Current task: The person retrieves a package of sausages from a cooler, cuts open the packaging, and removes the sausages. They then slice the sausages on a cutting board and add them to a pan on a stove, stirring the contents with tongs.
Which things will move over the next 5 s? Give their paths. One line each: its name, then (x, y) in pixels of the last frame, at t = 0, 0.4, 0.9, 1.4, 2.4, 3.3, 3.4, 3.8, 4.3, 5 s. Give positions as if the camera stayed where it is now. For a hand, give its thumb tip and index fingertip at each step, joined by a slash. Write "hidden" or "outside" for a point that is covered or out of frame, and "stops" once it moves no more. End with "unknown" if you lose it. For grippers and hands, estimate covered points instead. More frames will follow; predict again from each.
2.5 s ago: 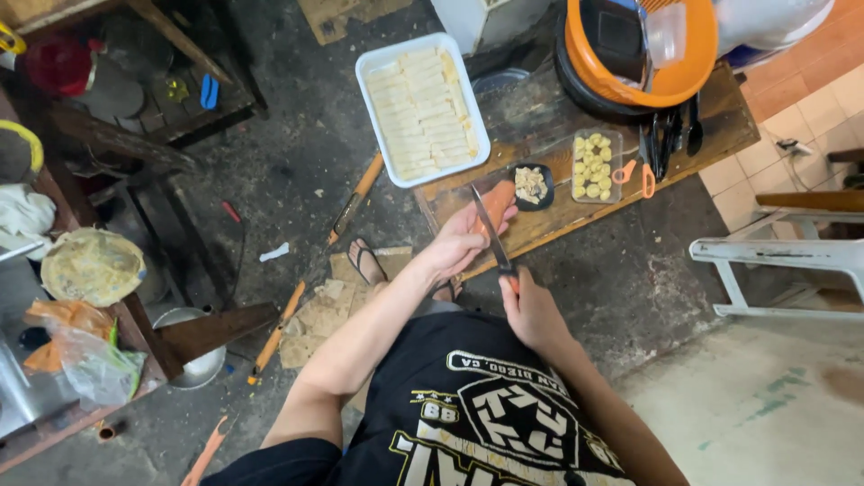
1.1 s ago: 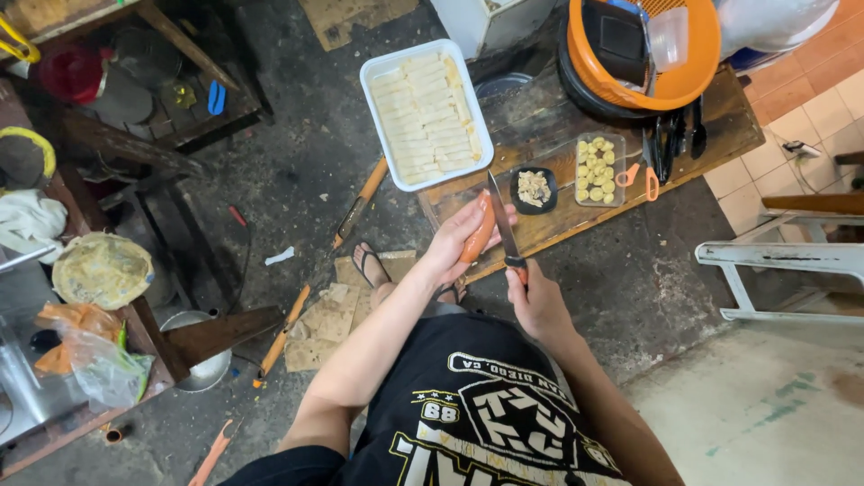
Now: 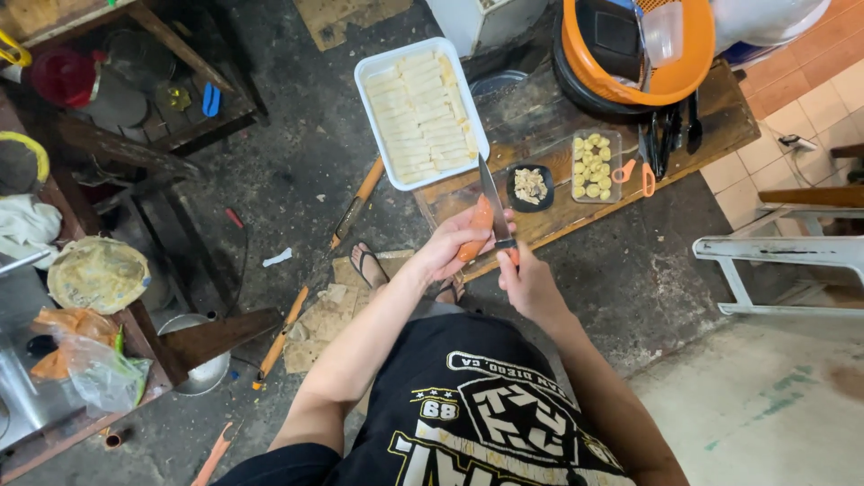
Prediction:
orange sausage: (477, 229) (476, 233) (478, 234) (480, 219) (480, 223) (494, 207) (493, 207) (491, 207) (488, 195) (466, 203)
kitchen knife with orange handle: (498, 219) (499, 232) (498, 228) (508, 233) (500, 224) (495, 225) (496, 224) (494, 220) (492, 234) (534, 213)
left hand: (494, 225)/(502, 200) (489, 232)/(501, 196) (493, 234)/(506, 201) (486, 225)/(495, 188) (488, 243)/(503, 194) (492, 239)/(506, 181) (492, 238)/(505, 179) (486, 243)/(501, 180) (484, 242)/(497, 177) (464, 238)/(476, 181)
right hand: (500, 255)/(507, 269) (500, 269)/(507, 282) (498, 266)/(504, 278) (507, 273)/(515, 284) (503, 264)/(504, 273) (498, 264)/(501, 276) (498, 261)/(501, 274) (500, 257)/(504, 271) (493, 274)/(500, 286) (519, 255)/(510, 261)

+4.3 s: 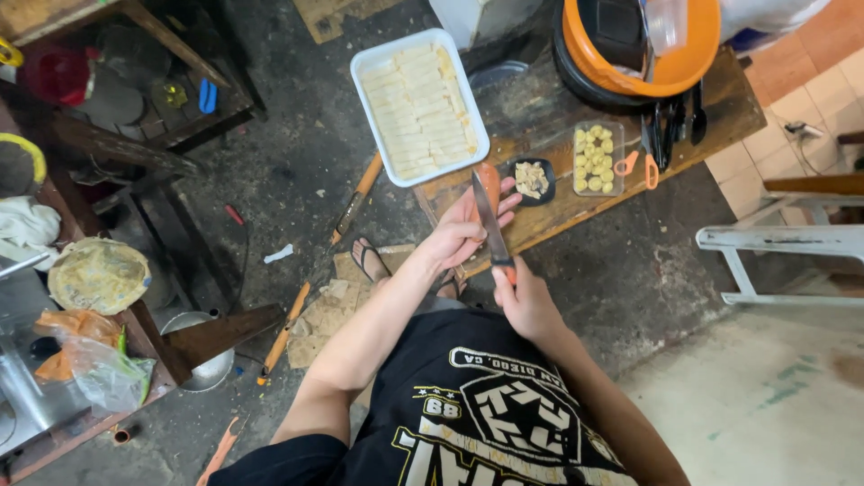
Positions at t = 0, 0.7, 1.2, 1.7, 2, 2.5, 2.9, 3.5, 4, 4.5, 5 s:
orange sausage: (487, 193) (465, 202) (345, 202) (215, 158) (194, 132) outside outside outside outside stops
kitchen knife with orange handle: (493, 232) (534, 211) (496, 223) hidden hidden hidden hidden hidden hidden hidden hidden
left hand: (485, 241)/(496, 175) (464, 238)/(475, 179) (353, 197)/(341, 185) (230, 173)/(200, 150) (203, 145)/(182, 118) outside (74, 55)/(65, 57) (86, 82)/(81, 85) (85, 77)/(81, 80) (100, 106)/(97, 115) (103, 155)/(99, 160)
right hand: (494, 273)/(502, 285) (520, 253)/(512, 260) (498, 254)/(503, 242) (391, 168)/(402, 156) (205, 136)/(206, 131) outside outside outside outside outside (48, 84)/(60, 90)

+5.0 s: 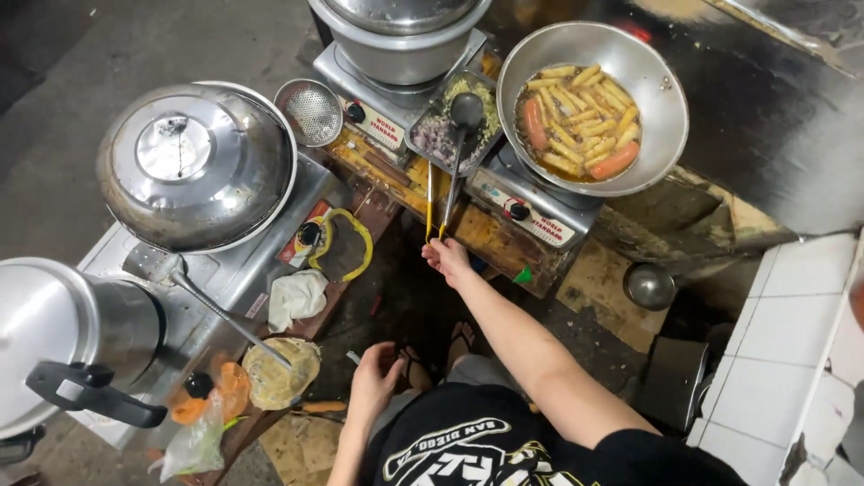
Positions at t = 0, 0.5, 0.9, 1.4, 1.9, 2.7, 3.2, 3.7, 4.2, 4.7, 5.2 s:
metal tongs with yellow handles: (440, 200) (387, 246) (514, 205) (690, 135) (669, 107) (673, 121) (649, 152) (650, 158) (622, 122) (612, 74) (619, 64)
left hand: (400, 361)/(393, 348) (374, 378)/(367, 367) (396, 365)/(391, 351) (400, 374)/(395, 368) (432, 363)/(426, 356) (434, 358)/(428, 352) (421, 349)/(415, 340) (411, 351)/(406, 341) (416, 350)/(411, 344) (421, 349)/(415, 345) (416, 366)/(409, 362)
right hand: (429, 239)/(429, 244) (385, 304)/(374, 278) (508, 259)/(498, 243) (709, 148)/(725, 164) (701, 125)/(704, 127) (716, 144)/(723, 120) (667, 184)/(685, 157) (667, 183)/(682, 167) (637, 138)/(643, 155) (631, 93)/(646, 82) (641, 83)/(654, 68)

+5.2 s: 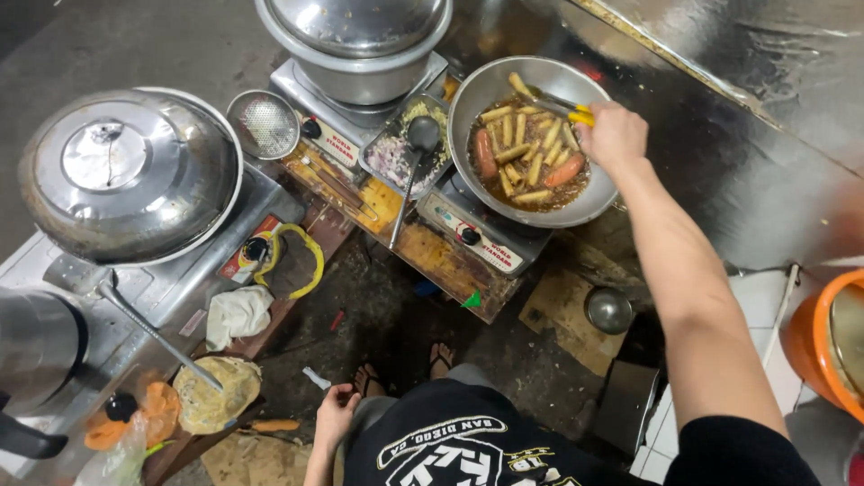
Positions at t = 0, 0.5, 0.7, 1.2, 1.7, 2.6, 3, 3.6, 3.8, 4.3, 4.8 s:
metal tongs with yellow handles: (562, 108) (601, 185) (561, 149) (533, 111) (617, 160) (571, 134) (594, 165) (534, 138) (554, 167) (513, 198) (508, 204)
left hand: (357, 394)/(352, 389) (353, 385)/(349, 379) (352, 368)/(349, 361) (333, 401)/(328, 396) (336, 400)/(331, 397) (344, 400)/(339, 397) (343, 396)/(338, 393) (338, 388)/(333, 384) (333, 399)/(329, 396) (333, 378)/(330, 372) (325, 395)/(321, 391)
right hand: (580, 127)/(593, 114) (627, 206)/(641, 178) (579, 172)/(595, 157) (550, 134)/(561, 113) (637, 166)/(645, 176) (605, 150)/(603, 160) (618, 182)/(630, 165) (545, 158)/(564, 155) (565, 187)/(584, 182) (530, 222)/(550, 210) (523, 229)/(542, 228)

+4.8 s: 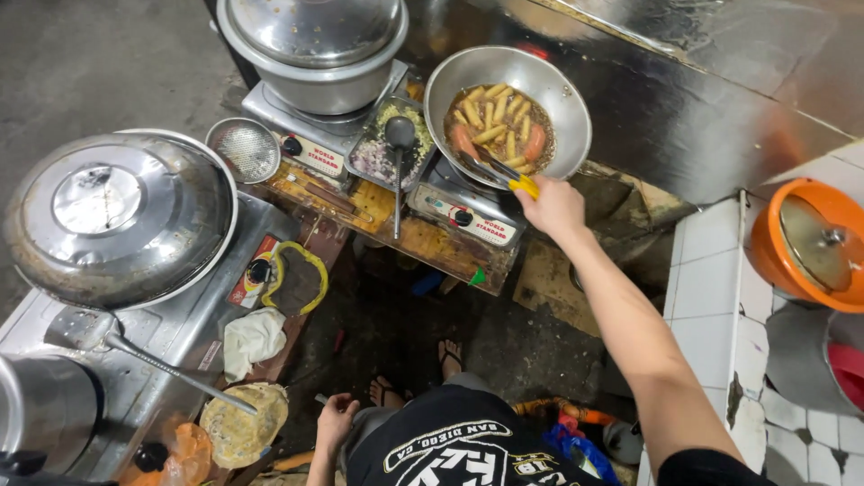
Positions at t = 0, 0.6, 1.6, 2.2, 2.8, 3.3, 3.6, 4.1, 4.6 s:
metal tongs with yellow handles: (499, 171) (575, 159) (534, 135) (547, 132) (516, 114) (536, 115) (549, 112) (541, 125) (570, 163)
left hand: (357, 399)/(351, 397) (356, 405)/(350, 403) (386, 386)/(379, 385) (392, 386)/(386, 386) (390, 390)/(384, 391) (388, 394)/(381, 394) (384, 390)/(378, 390) (377, 393)/(370, 393) (354, 412)/(348, 412)
right hand: (519, 190)/(534, 187) (588, 174)/(603, 170) (555, 151)/(559, 132) (567, 142)/(575, 138) (536, 124)/(542, 120) (552, 121)/(560, 120) (569, 119)/(580, 120) (562, 136)/(572, 132) (596, 176)/(603, 166)

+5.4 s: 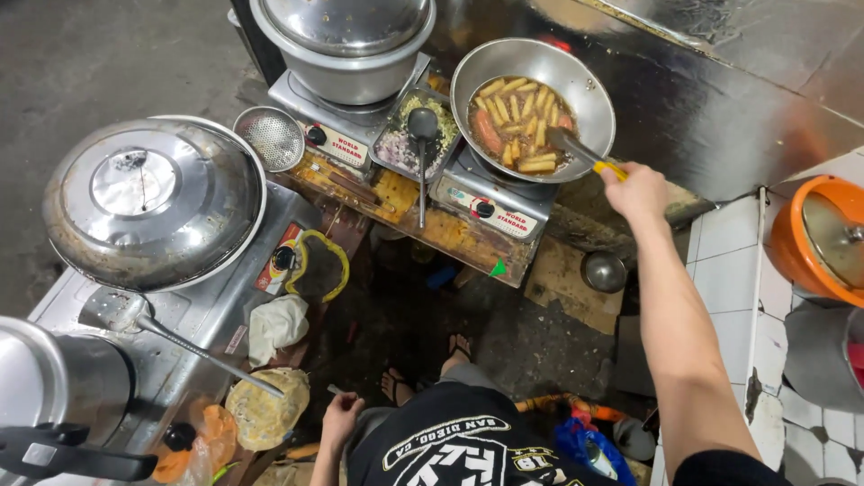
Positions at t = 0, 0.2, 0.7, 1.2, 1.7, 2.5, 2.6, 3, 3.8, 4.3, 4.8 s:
metal tongs with yellow handles: (587, 155) (562, 151) (568, 152) (546, 136) (407, 236) (417, 238) (418, 256) (493, 225) (562, 146) (546, 146) (572, 120)
left hand: (362, 400)/(356, 397) (359, 404)/(356, 400) (355, 409)/(349, 408) (358, 411)/(352, 408) (353, 442)/(345, 438) (366, 428)/(358, 424) (372, 420)/(364, 415) (386, 402)/(380, 396) (370, 415)/(364, 411) (371, 409)/(364, 404) (389, 404)/(382, 400)
right hand: (602, 170)/(617, 171) (582, 164)/(590, 175) (589, 162)/(599, 169) (561, 173)/(558, 180) (421, 259)/(406, 263) (435, 251)/(409, 259) (437, 271)/(412, 281) (513, 263)/(498, 257) (580, 168)/(593, 164) (567, 160)/(577, 152) (602, 136)/(610, 119)

